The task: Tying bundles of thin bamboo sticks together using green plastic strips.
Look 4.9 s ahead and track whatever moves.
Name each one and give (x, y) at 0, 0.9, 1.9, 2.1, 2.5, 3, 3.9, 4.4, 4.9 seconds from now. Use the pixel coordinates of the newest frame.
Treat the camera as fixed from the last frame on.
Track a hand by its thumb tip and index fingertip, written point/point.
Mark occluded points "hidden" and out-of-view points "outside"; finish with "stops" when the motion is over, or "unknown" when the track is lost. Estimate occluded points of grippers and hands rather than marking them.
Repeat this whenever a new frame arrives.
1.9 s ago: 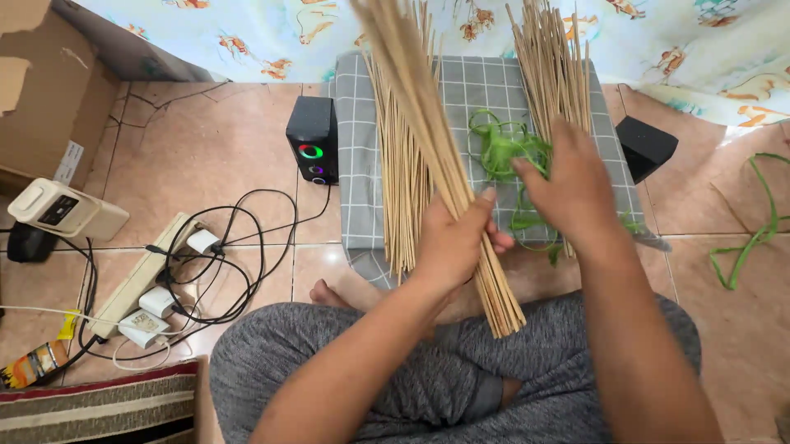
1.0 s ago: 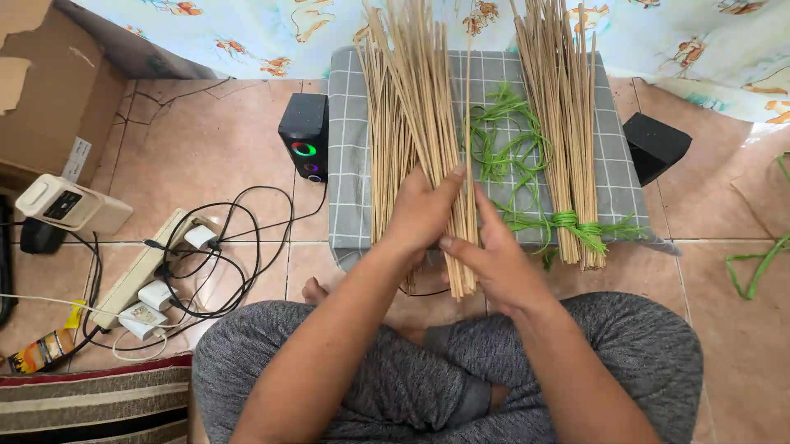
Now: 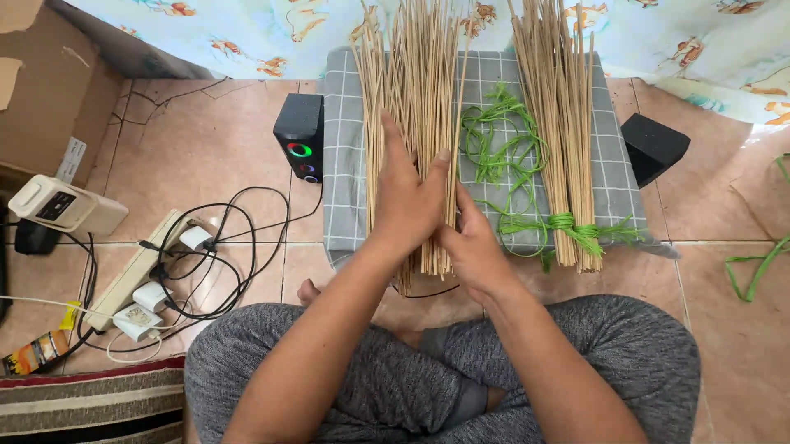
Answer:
bundle of thin bamboo sticks: (431, 138) (424, 143) (422, 143) (414, 142) hidden hidden hidden hidden hidden
bundle of thin bamboo sticks: (576, 146) (576, 146) (576, 146) (576, 146) (576, 146) (576, 146) (611, 128) (728, 146) (419, 157)
pile of loose bamboo sticks: (380, 142) (386, 143) (391, 145) (388, 145) (398, 142) stops
green plastic strip: (589, 236) (589, 236) (589, 236) (589, 236) (589, 236) (589, 236) (607, 239) (685, 270) (491, 294)
left hand: (440, 157)/(381, 118) (427, 167)/(415, 133) (421, 178)/(410, 144) (414, 180)/(405, 143) (442, 178)/(441, 154) (474, 214)/(453, 170) (471, 212)/(455, 173) (472, 212)/(459, 171) (470, 203)/(478, 172)
right hand: (432, 226)/(447, 177) (442, 213)/(449, 183) (431, 228)/(429, 191) (431, 228)/(424, 187) (456, 216)/(448, 183) (498, 197)/(496, 175) (613, 202)/(651, 168) (696, 234)/(741, 200) (491, 247)/(474, 221)

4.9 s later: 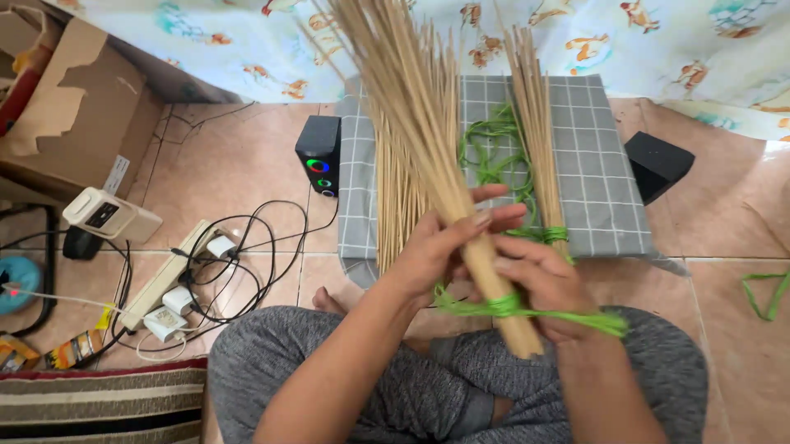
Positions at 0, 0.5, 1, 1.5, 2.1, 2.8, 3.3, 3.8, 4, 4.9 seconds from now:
bundle of thin bamboo sticks: (438, 173) (400, 164) (376, 159) (372, 161) (386, 156) (378, 151) (368, 158) (265, 166) (279, 174) (276, 174)
green plastic strip: (506, 306) (456, 285) (440, 271) (438, 267) (450, 266) (447, 261) (439, 263) (434, 226) (447, 225) (484, 236)
left hand: (486, 216)/(494, 188) (449, 187)/(447, 191) (425, 178)/(425, 170) (414, 172)/(414, 169) (433, 176)/(430, 173) (423, 180)/(422, 165) (417, 175)/(416, 157) (352, 163)/(343, 163) (343, 164)/(338, 167) (352, 171)/(345, 169)
right hand: (506, 260)/(490, 236) (469, 278)/(461, 244) (465, 281)/(458, 274) (457, 320)/(452, 317) (466, 266)/(458, 259) (524, 297)/(498, 235) (467, 267)/(446, 245) (487, 268)/(484, 273) (542, 213)/(533, 220) (698, 208)/(680, 226)

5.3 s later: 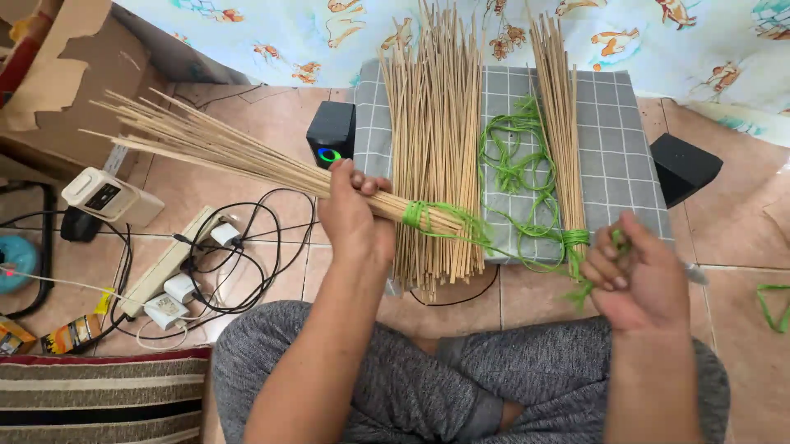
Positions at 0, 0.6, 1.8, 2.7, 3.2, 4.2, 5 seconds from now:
bundle of thin bamboo sticks: (296, 175) (244, 168) (344, 157) (338, 161) (284, 151) (447, 178) (406, 166)
green plastic strip: (481, 234) (447, 213) (495, 260) (487, 253) (605, 242) (541, 124) (561, 137)
left hand: (345, 163)/(341, 165) (317, 157)/(309, 157) (409, 174)/(401, 164) (403, 172)/(394, 168) (355, 157)/(354, 155) (492, 219)/(493, 209) (441, 197)/(437, 186)
right hand: (628, 216)/(623, 237) (761, 291)/(758, 276) (489, 299)/(482, 257) (460, 271)/(469, 228) (583, 249)/(568, 232) (540, 162)/(546, 135) (429, 314)/(438, 243)

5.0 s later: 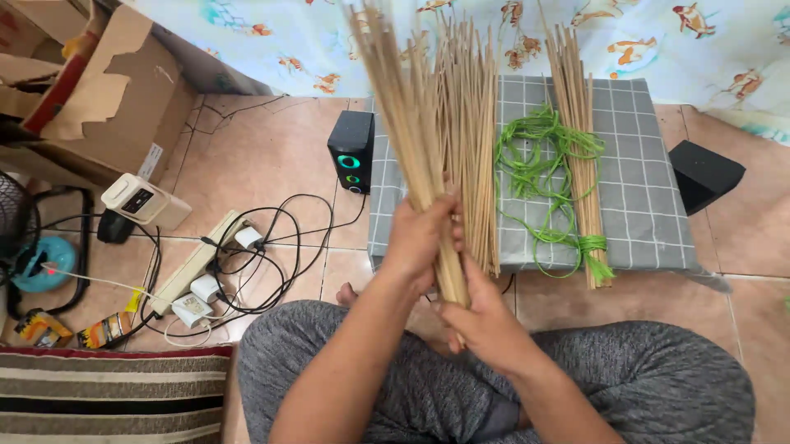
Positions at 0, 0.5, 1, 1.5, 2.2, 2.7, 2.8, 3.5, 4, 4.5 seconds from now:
bundle of thin bamboo sticks: (420, 166) (434, 125) (449, 125) (462, 138) hidden hidden hidden hidden hidden hidden
bundle of thin bamboo sticks with green tie: (580, 163) (580, 163) (580, 163) (580, 163) (580, 163) (580, 163) (580, 163) (587, 164) (688, 173) (558, 170)
left hand: (453, 196)/(450, 186) (452, 158)/(447, 155) (456, 160)/(432, 144) (456, 187)/(447, 162) (425, 197)/(418, 181) (434, 188)/(421, 178) (439, 186)/(422, 172) (500, 229)/(489, 185) (497, 228)/(484, 184) (531, 220)/(518, 194)
right hand: (441, 310)/(450, 241) (500, 257)/(503, 230) (510, 252)/(517, 225) (458, 257)/(475, 215) (475, 246)/(475, 205) (479, 244)/(473, 209) (492, 239)/(485, 209) (600, 257)/(622, 219) (690, 284)/(709, 260) (621, 309)/(609, 257)

